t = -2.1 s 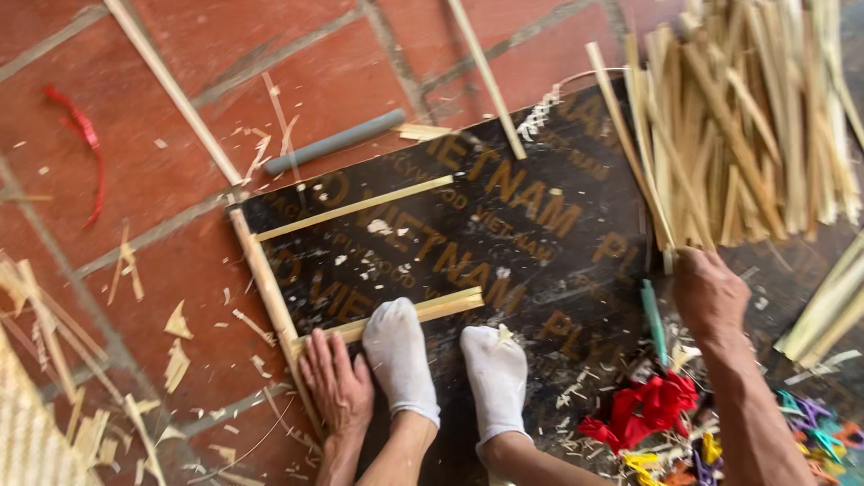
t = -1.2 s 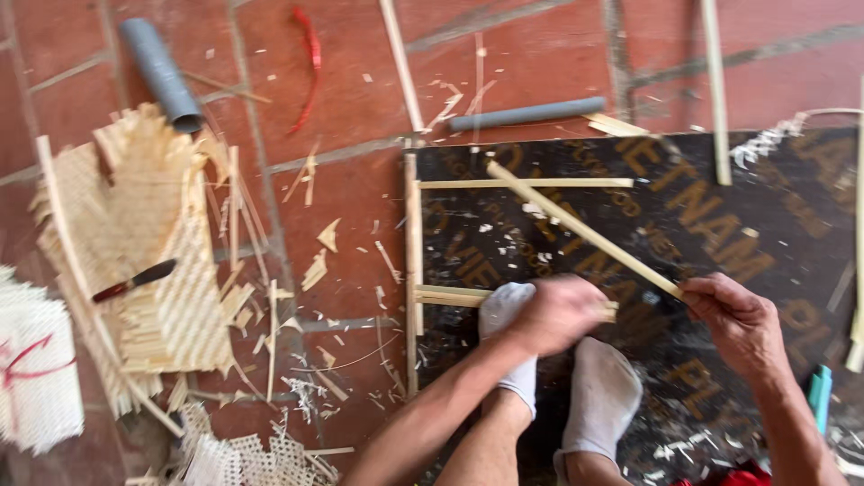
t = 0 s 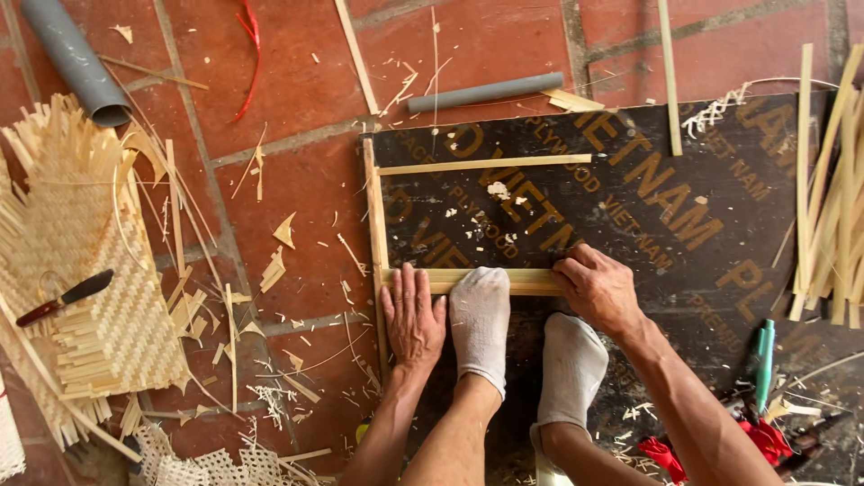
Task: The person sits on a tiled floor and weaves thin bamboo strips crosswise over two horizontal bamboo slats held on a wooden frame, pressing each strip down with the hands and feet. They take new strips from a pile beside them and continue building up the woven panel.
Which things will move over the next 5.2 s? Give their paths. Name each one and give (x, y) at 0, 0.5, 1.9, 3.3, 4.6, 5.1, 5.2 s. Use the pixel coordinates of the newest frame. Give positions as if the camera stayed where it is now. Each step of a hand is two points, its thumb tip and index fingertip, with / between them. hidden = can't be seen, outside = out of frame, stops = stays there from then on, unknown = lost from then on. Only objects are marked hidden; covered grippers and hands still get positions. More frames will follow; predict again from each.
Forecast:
tan bamboo strip: hidden (843, 168) (482, 258) (480, 267) stops
yellow bamboo strip: (805, 162) (805, 162) (805, 162) (805, 162) (473, 242) stops
left hand: (442, 301)/(420, 271) (436, 308)/(416, 276) (446, 295)/(417, 262) (427, 311)/(398, 281) (459, 291)/(430, 258) (459, 292)/(409, 254) (459, 290)/(407, 254)
right hand: (553, 274)/(556, 270) (800, 282)/(818, 283) (560, 254)/(559, 249) (744, 278)/(744, 272) (543, 233)/(537, 228) (542, 240)/(537, 237) (544, 243)/(539, 238)

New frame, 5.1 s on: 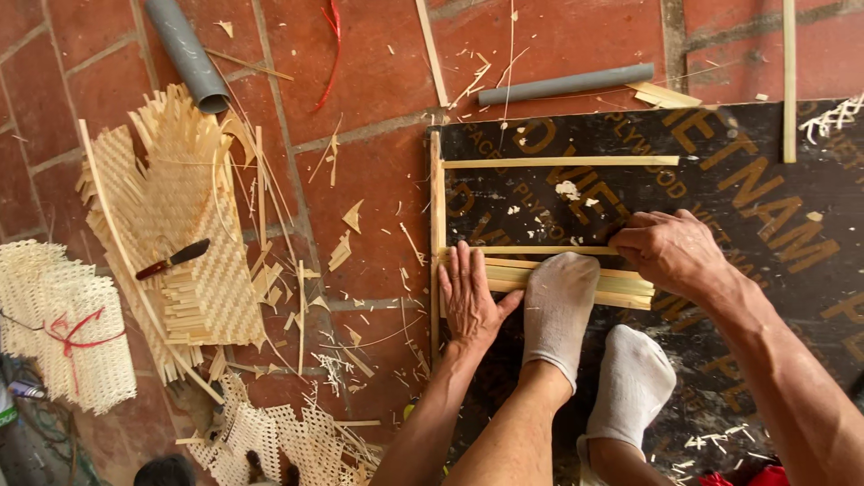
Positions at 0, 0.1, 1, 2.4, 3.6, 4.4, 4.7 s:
yellow bamboo strip: (543, 250) (543, 250) (545, 268) (545, 268) hidden hidden hidden
pale bamboo strip: hidden hidden outside (546, 240) (535, 257) (535, 257) hidden
pale bamboo strip: hidden hidden hidden hidden outside outside (537, 247)
left hand: (522, 293)/(473, 249) (522, 291)/(472, 249) (497, 292)/(461, 260) (508, 272)/(480, 239) (506, 277)/(483, 246) (514, 276)/(484, 245) (515, 269)/(483, 241)
right hand: (621, 248)/(615, 245) (623, 252)/(617, 246) outside (643, 238)/(638, 230) outside (849, 346)/(849, 324) (645, 266)/(627, 257)

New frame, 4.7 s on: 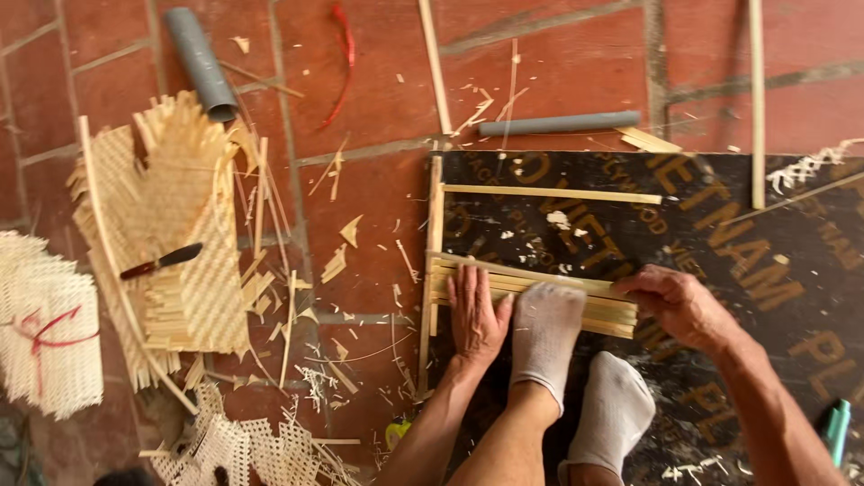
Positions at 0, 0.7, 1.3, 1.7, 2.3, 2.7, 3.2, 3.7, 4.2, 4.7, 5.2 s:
tan bamboo strip: hidden hidden hidden outside outside (533, 248) (533, 246) (532, 259) (534, 270) stops
pale bamboo strip: hidden hidden hidden outside outside outside outside outside outside outside (522, 241)
left hand: (510, 295)/(481, 266) (509, 298)/(473, 265) (503, 302)/(467, 264) (497, 308)/(460, 270) (501, 301)/(465, 266) (507, 288)/(467, 257) (512, 292)/(468, 257) (511, 291)/(462, 255) (500, 299)/(457, 261) (501, 290)/(460, 258) (503, 285)/(465, 253)
right hand: (633, 299)/(617, 289) (625, 279)/(618, 270) (612, 307)/(608, 281) (822, 320)/(828, 315) outside (612, 253)/(606, 242) (611, 250)/(603, 241) (608, 266)/(607, 256) (723, 303)/(719, 297) outside (592, 249)/(591, 242)

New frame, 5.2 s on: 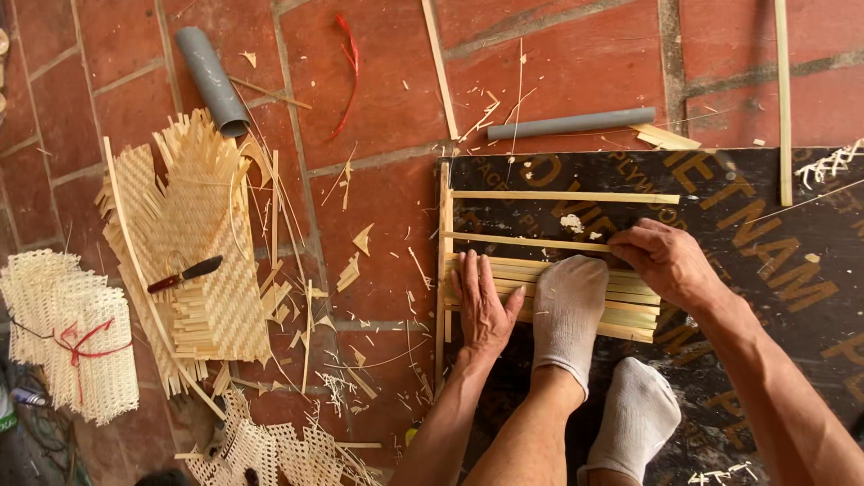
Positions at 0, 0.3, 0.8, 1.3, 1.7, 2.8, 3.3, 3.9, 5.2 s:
pale bamboo strip: (540, 243) (544, 249) (548, 260) (548, 267) (548, 267) (548, 267) hidden hidden hidden
orange-tan bamboo strip: outside outside outside outside outside (547, 248) (552, 262) stops
yellow bamboo strip: hidden hidden hidden hidden hidden hidden hidden outside (551, 242)
left hand: (522, 288)/(482, 256) (525, 288)/(482, 256) (527, 287)/(478, 252) (514, 292)/(468, 259) (515, 289)/(473, 258) (527, 280)/(481, 246) (514, 284)/(478, 252) (505, 274)/(477, 252) (511, 264)/(482, 235)
right hand: (614, 248)/(613, 241) (621, 251)/(618, 243) (616, 267)/(621, 258) outside outside (597, 250)/(597, 244) (638, 265)/(638, 262) outside (608, 243)/(602, 232)

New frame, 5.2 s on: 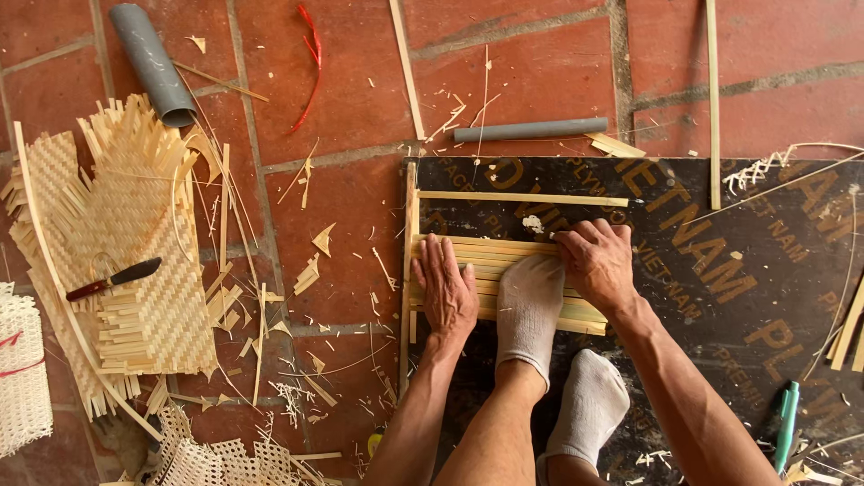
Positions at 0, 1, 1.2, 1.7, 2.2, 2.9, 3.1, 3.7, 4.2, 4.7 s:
yellow bamboo strip: hidden outside outside outside (526, 233) (503, 229) (508, 237) stops
bamboo slat with dark tip: (524, 197) (524, 197) (524, 197) (524, 197) (524, 197) (524, 177) (515, 167) stops
right hand: (560, 245)/(555, 234) (857, 318)/outside outside outside (616, 259)/(608, 247) (562, 231)/(549, 225) (558, 242)/(554, 233) (570, 287)/(580, 249) (557, 285)/(571, 244) (776, 320)/(772, 297)

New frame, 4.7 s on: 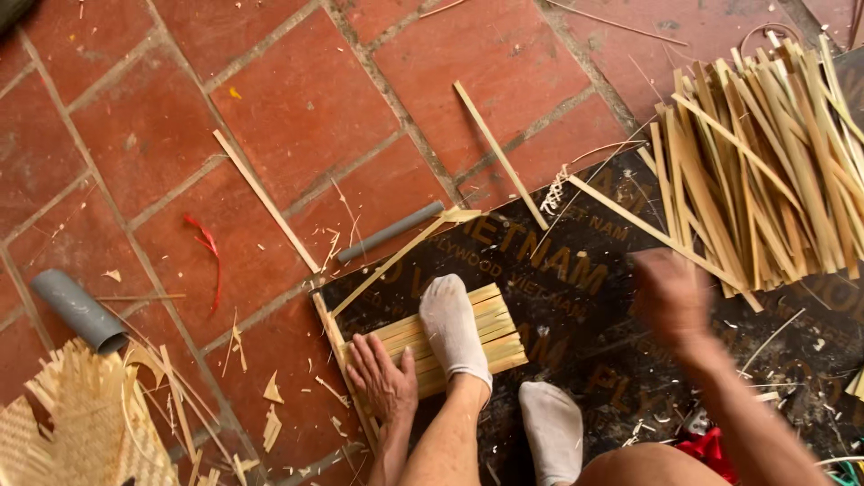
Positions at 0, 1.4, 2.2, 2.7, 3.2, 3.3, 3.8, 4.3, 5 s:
cream bamboo strip: (659, 234) (410, 288) (420, 298) (420, 298) (420, 298) (420, 298) (420, 298) hidden hidden
orange-tan bamboo strip: hidden hidden hidden (692, 197) (525, 234) (493, 241) (420, 279) (422, 292) (415, 307)
left hand: (407, 347)/(368, 331) (408, 333)/(370, 321) (409, 339)/(366, 325) (416, 333)/(378, 321) (427, 319)/(382, 309) (428, 320)/(382, 309) (427, 319)/(383, 310) (427, 322)/(377, 310) (419, 334)/(374, 318)
right hand: (647, 271)/(632, 256) (469, 257)/(460, 257) (605, 246)/(612, 242) (712, 284)/(721, 295) unknown

